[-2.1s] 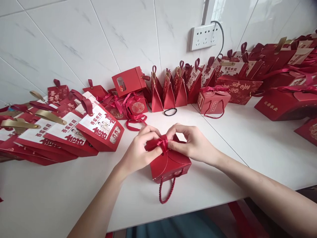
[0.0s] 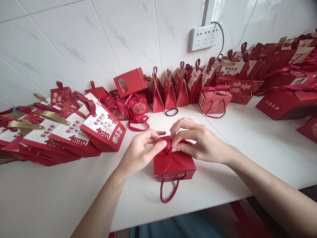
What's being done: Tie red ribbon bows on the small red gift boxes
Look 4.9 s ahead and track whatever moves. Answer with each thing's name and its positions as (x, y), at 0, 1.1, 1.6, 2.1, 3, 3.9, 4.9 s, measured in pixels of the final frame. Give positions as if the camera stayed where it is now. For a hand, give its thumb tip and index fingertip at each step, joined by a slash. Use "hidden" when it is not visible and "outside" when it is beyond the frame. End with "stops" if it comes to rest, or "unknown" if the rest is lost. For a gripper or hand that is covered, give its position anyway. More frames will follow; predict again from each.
red gift box with ribbon bow and cord handles: (173, 161) (178, 166) (172, 188) (175, 197) (176, 198) (165, 187) (185, 208)
left hand: (165, 140)/(160, 146) (161, 165)/(163, 177) (154, 192)/(148, 220) (148, 193)/(145, 221) (153, 205)/(150, 209) (148, 185)/(145, 162) outside/(167, 218)
right hand: (172, 147)/(172, 151) (188, 157)/(206, 176) (184, 176)/(200, 195) (196, 180)/(209, 195) (202, 175)/(208, 189) (188, 207)/(187, 156) (191, 237)/(197, 162)

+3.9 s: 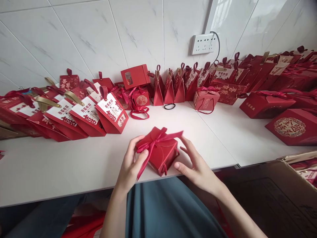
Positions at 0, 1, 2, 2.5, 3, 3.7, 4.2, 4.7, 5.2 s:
red gift box with ribbon bow and cord handles: (159, 150) (172, 159) (172, 160) (172, 160) (171, 162) (170, 163) (171, 162) stops
left hand: (147, 147)/(145, 136) (163, 169)/(159, 165) (142, 152)/(146, 144) (157, 149)/(153, 157) (158, 154)/(156, 161) (159, 153)/(159, 151) (161, 156)/(160, 155) (157, 147)/(157, 150) (152, 146)/(144, 161)
right hand: (174, 163)/(177, 134) (175, 181)/(184, 136) (195, 133)/(194, 145) (180, 141)/(186, 148) (167, 153)/(168, 157) (163, 156)/(164, 156) (165, 151)/(168, 156) (166, 149)/(166, 157) (183, 136)/(188, 148)

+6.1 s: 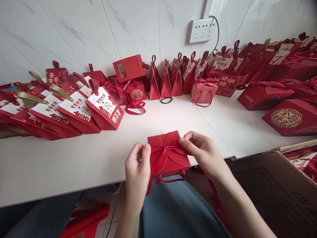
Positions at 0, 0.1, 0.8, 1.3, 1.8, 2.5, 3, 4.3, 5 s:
red gift box with ribbon bow and cord handles: (168, 155) (168, 155) (169, 154) (172, 154) (172, 154) (175, 154) (174, 154) (171, 156) (171, 155)
left hand: (148, 144)/(143, 161) (148, 144)/(143, 161) (143, 141)/(144, 141) (167, 147)/(167, 149) (167, 146)/(165, 150) (170, 147)/(169, 148) (170, 147)/(169, 149) (156, 146)/(153, 160) (153, 148)/(153, 160)
right hand: (179, 137)/(185, 146) (180, 137)/(186, 146) (191, 136)/(190, 152) (189, 153)/(199, 171) (193, 170)/(208, 191) (147, 189)/(161, 219) (153, 200)/(148, 222) (184, 141)/(190, 153) (190, 137)/(191, 150)

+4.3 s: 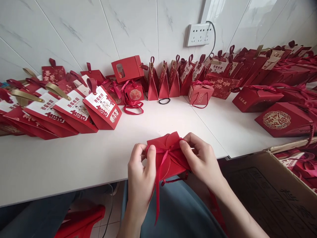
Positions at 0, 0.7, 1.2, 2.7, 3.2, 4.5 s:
red gift box with ribbon bow and cord handles: (167, 155) (168, 154) (165, 148) (170, 152) (170, 149) (171, 152)
left hand: (153, 145)/(150, 159) (151, 147)/(150, 159) (155, 146)/(154, 154) (170, 146)/(160, 133) (170, 142)/(159, 133) (150, 147)/(147, 161)
right hand: (180, 140)/(187, 152) (186, 137)/(187, 149) (159, 157)/(157, 144) (202, 152)/(199, 165) (187, 173)/(194, 198) (185, 137)/(190, 151)

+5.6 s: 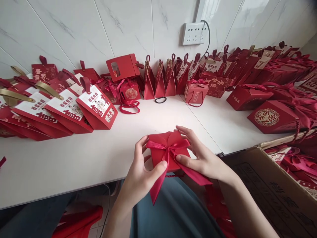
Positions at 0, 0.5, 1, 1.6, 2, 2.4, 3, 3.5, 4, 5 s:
red gift box with ribbon bow and cord handles: (169, 151) (171, 154) (173, 145) (188, 142) (209, 131) outside hidden outside hidden hidden
left hand: (165, 155)/(151, 136) (165, 172)/(152, 136) (153, 137)/(152, 136) (184, 164)/(191, 170) (166, 136)/(163, 142) (192, 142)/(190, 135) (192, 146)/(188, 137) (192, 146)/(189, 138) (190, 146)/(189, 138) (160, 128)/(162, 124)
right hand: (175, 155)/(175, 127) (183, 174)/(183, 125) (181, 162)/(195, 114) (189, 163)/(223, 113) (209, 147)/(260, 104) outside unknown

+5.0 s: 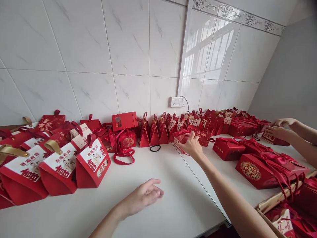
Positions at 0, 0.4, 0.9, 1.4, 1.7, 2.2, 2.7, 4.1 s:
pinkish-red gift box with gold lettering and bow: (183, 141) (136, 174) (147, 172) (151, 170) (150, 165) (146, 170) (146, 171) (145, 165)
left hand: (159, 188)/(160, 181) (112, 157)/(118, 154) (119, 157)/(130, 159) (147, 173)/(141, 169) (146, 177)/(139, 170) (135, 164)/(129, 176) (133, 166)/(130, 178) (147, 172)/(131, 152)
right hand: (177, 143)/(190, 132) (154, 169)/(156, 143) (159, 156)/(160, 154) (155, 157)/(163, 168) (157, 158)/(164, 167) (154, 165)/(161, 170) (156, 159)/(162, 167) (153, 164)/(158, 162)

